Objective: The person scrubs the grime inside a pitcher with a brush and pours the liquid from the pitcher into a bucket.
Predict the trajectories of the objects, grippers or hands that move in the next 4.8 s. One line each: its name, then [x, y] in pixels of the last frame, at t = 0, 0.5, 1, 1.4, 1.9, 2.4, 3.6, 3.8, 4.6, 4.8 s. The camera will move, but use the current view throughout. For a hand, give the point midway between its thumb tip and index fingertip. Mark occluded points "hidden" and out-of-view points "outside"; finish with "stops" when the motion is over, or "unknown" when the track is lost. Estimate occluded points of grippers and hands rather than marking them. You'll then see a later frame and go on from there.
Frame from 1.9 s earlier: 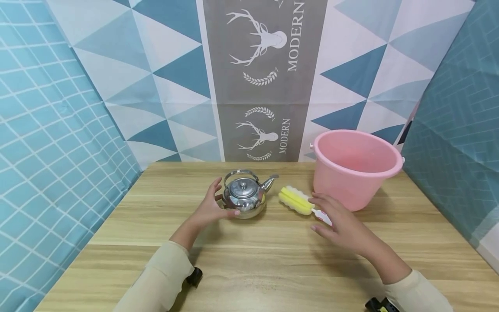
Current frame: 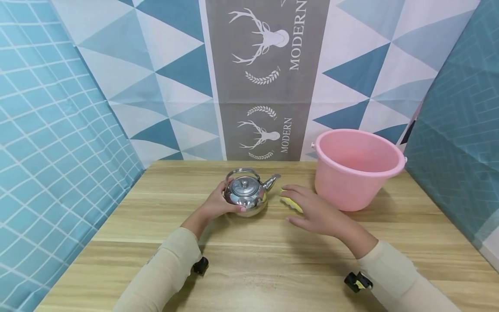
round steel teapot lid: [245, 186] [245, 186] [245, 186] [245, 186] [245, 186] [245, 186] [242, 187] [242, 187] [242, 179] [242, 177]
right hand: [279, 207] [263, 202] [252, 197] [248, 193] [241, 187] [239, 186] [241, 191] [241, 190] [238, 182] [239, 181]

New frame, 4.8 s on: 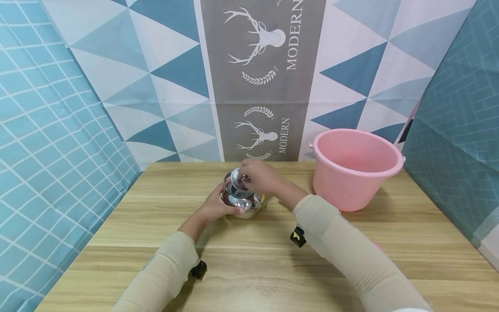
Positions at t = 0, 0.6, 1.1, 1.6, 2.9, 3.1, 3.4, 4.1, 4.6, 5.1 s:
round steel teapot lid: [239, 179] [253, 171] [265, 169] [279, 180] [287, 218] [287, 221] [286, 227] [287, 232] stops
right hand: [236, 182] [250, 174] [264, 172] [277, 181] [284, 219] [285, 224] [284, 229] [285, 234] [284, 235] [282, 230]

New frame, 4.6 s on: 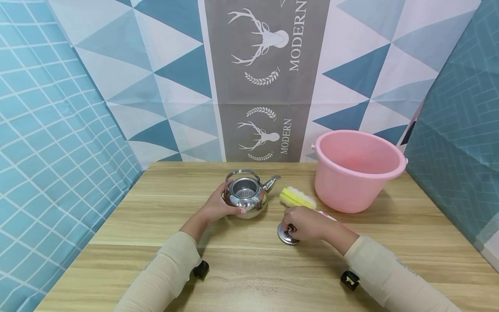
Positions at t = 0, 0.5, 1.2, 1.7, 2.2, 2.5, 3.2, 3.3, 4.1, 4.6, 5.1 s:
right hand: [286, 235] [283, 230] [272, 215] [261, 204] [251, 195] [242, 195] [244, 204] [246, 204] [246, 202] [248, 196] [245, 193]

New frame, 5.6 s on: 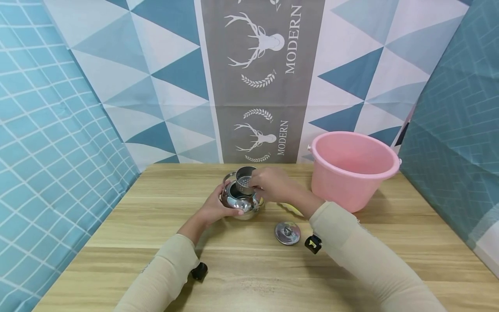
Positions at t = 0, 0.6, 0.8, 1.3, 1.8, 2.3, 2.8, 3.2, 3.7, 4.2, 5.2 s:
steel tea strainer basket: [246, 180] [261, 181] [267, 184] [284, 195] [296, 207] [306, 223] [313, 234] [314, 235] stops
right hand: [249, 191] [262, 192] [269, 195] [285, 207] [301, 221] [312, 236] [323, 248] [324, 251] [323, 252] [321, 252] [333, 226]

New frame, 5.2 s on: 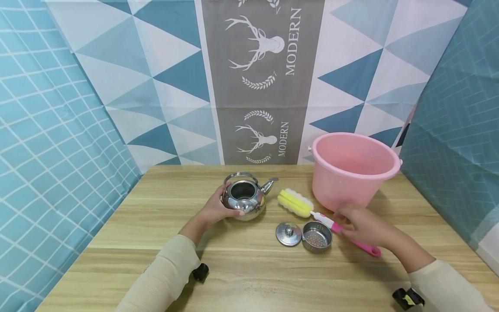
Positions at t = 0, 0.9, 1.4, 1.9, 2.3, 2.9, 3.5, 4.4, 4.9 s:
yellow sponge brush with pink handle: [300, 205] [299, 206] [295, 198] [289, 191] [265, 184] [244, 174] [245, 177] [243, 188] [242, 191]
right hand: [334, 227] [335, 228] [335, 224] [336, 195] [316, 175] [281, 155] [273, 142] [267, 159] [261, 179]

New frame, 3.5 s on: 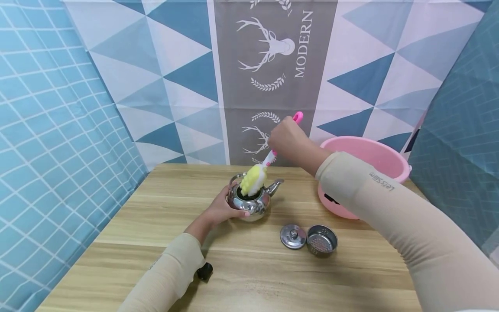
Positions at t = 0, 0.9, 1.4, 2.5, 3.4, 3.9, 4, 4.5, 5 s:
yellow sponge brush with pink handle: [255, 178] [253, 189] [252, 191] [252, 189] [245, 191] stops
right hand: [281, 143] [274, 160] [268, 180] [260, 178] [244, 180] [247, 169] [250, 170] [252, 175] [247, 175]

